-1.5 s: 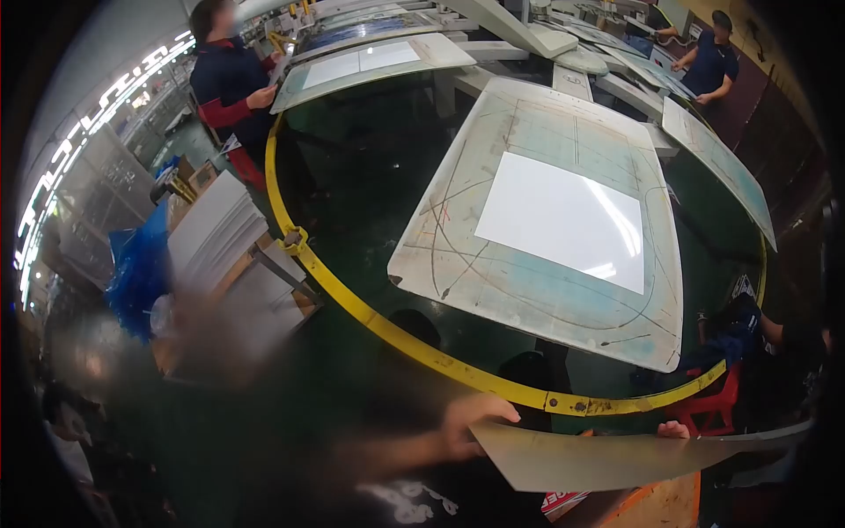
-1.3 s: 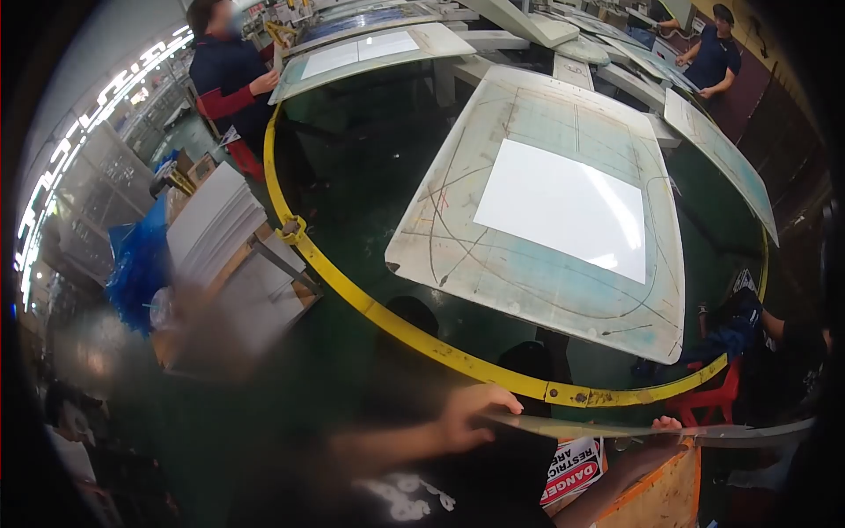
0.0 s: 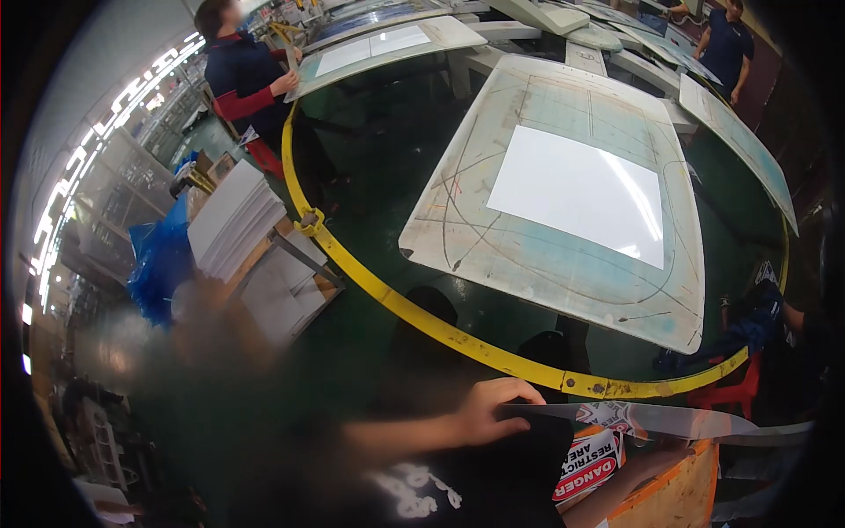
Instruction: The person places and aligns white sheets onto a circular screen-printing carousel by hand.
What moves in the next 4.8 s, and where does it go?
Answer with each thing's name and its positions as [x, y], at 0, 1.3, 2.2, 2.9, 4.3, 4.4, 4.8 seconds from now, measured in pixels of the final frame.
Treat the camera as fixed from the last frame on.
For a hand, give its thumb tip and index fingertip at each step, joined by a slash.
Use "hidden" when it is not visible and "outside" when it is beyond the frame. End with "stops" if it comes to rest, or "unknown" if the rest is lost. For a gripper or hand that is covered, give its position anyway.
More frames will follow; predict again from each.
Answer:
glossy white sheet: [634, 420] [620, 405] [665, 430] [659, 439] [662, 417] stops
left hand: [531, 428]/[536, 404] [528, 424]/[530, 391] [632, 421]/[644, 401] [612, 423]/[633, 408] [604, 410]/[623, 392] stops
right hand: [692, 454]/[687, 426] [660, 448]/[651, 424] [629, 455]/[622, 433] [627, 438]/[630, 435] [638, 452]/[633, 431] [634, 451]/[632, 430] [627, 452]/[632, 432]

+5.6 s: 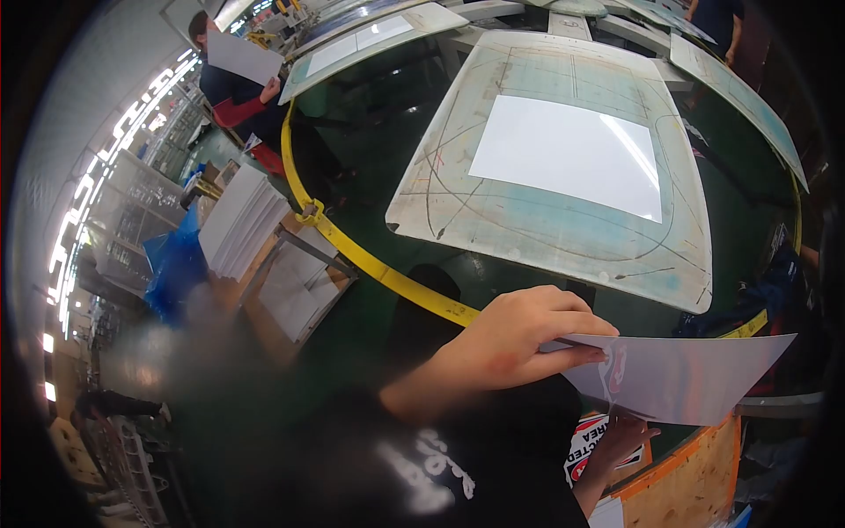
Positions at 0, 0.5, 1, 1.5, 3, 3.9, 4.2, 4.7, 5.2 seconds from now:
glossy white sheet: [671, 375] [670, 371] [671, 367] [671, 364] [669, 357] stops

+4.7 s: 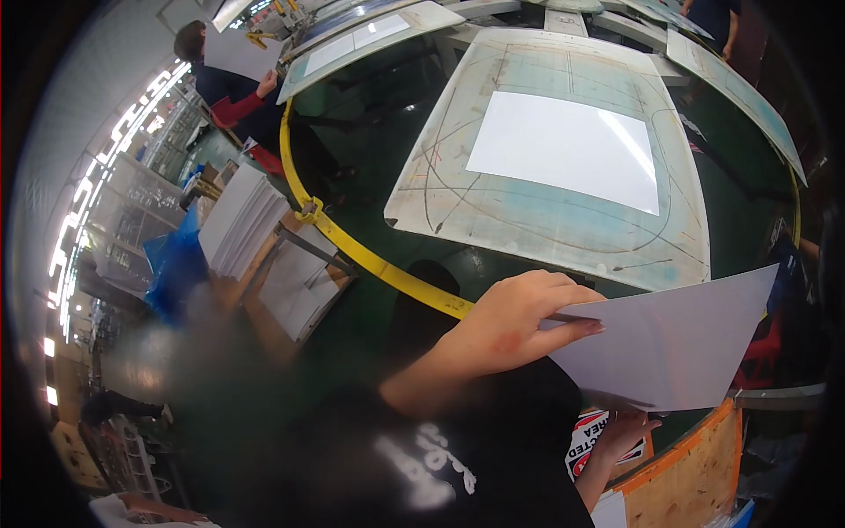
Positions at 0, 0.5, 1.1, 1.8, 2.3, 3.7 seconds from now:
glossy white sheet: [668, 345] [667, 344] [672, 344] [620, 266] [550, 145] [516, 122]
right hand: [659, 423]/[645, 394] [658, 423]/[645, 394] [663, 422]/[650, 393] [668, 397]/[681, 391] [687, 240]/[709, 233] [625, 182]/[664, 170]

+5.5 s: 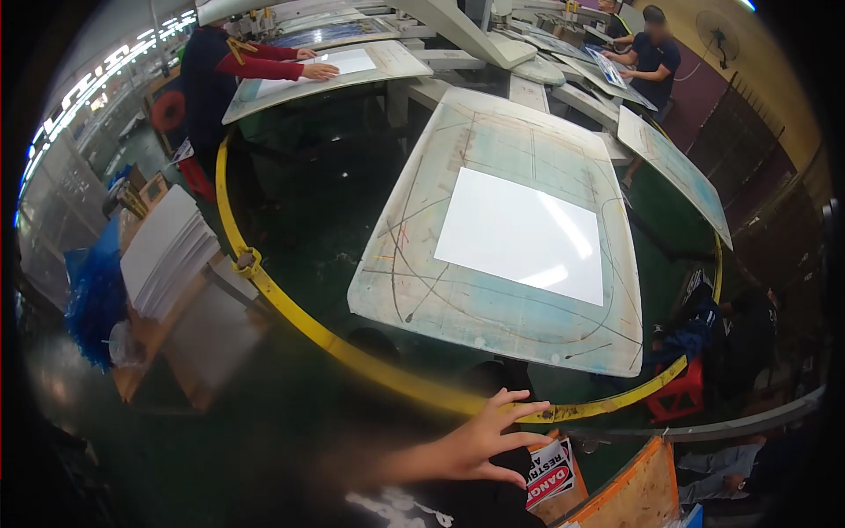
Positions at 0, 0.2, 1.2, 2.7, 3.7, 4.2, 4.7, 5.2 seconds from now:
glossy white sheet: hidden hidden [639, 414] [552, 249] [516, 232] stops

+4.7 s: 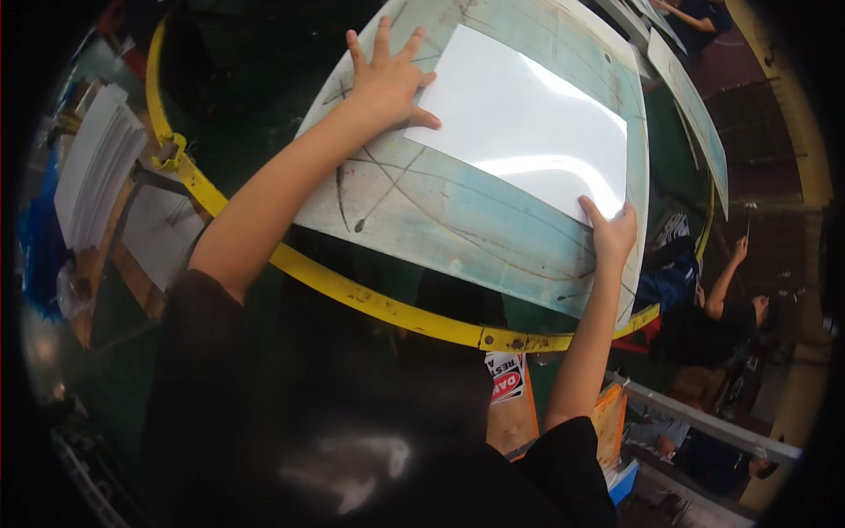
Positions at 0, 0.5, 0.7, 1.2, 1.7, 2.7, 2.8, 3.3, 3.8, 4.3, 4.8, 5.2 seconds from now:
glossy white sheet: [523, 121] [529, 124] [529, 125] [560, 145] [623, 203] [623, 203] [623, 203] [623, 203] hidden hidden hidden hidden
glossy white sheet: hidden hidden hidden hidden [511, 515] [614, 497] [619, 482] [623, 318] [586, 141] [540, 120] [527, 122] [530, 125]
left hand: [432, 128]/[427, 78] [429, 128]/[428, 80] [430, 124]/[425, 84] [457, 139]/[471, 88] [511, 428]/[542, 409] [523, 495]/[547, 468] [530, 475]/[546, 455] [541, 346]/[543, 295] [474, 156]/[468, 90] [434, 136]/[425, 81] [433, 130]/[425, 87] [431, 129]/[427, 92]
right hand: [583, 199]/[622, 202] [584, 198]/[624, 204] [583, 198]/[623, 202] [611, 306]/[625, 290] [520, 468]/[542, 466] [670, 450]/[655, 453] [681, 464]/[678, 443] [638, 401]/[655, 403] [635, 230]/[672, 237] [596, 194]/[643, 196] [587, 194]/[630, 195] [584, 195]/[625, 194]

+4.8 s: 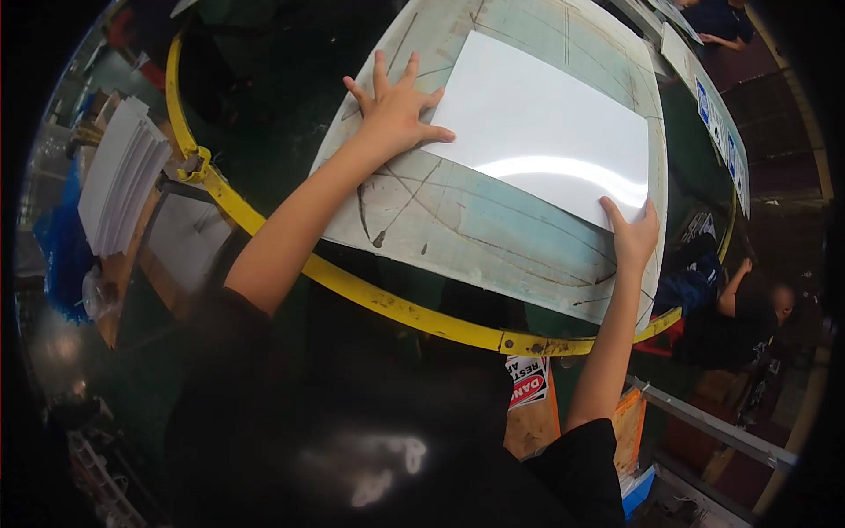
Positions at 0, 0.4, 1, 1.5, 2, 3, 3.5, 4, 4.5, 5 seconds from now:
glossy white sheet: [541, 129] [544, 133] [554, 155] [513, 204] [513, 204] [513, 204] [513, 204] [513, 204] [513, 204] hidden
glossy white sheet: outside outside outside outside outside outside outside [592, 523] hidden hidden
left hand: [449, 142]/[440, 99] [448, 141]/[442, 105] [459, 127]/[445, 85] [417, 365]/[426, 343] [384, 366]/[399, 346] [424, 439]/[437, 416] [464, 398]/[472, 386] [464, 390]/[476, 375] [582, 510]/[638, 452] [559, 414]/[603, 401]
right hand: [603, 199]/[647, 199] [600, 200]/[642, 198] [608, 382]/[621, 363] outside [540, 502]/[541, 508] [572, 482]/[576, 478] [547, 474]/[552, 475] [572, 486]/[557, 492] [741, 485]/[724, 498] unknown

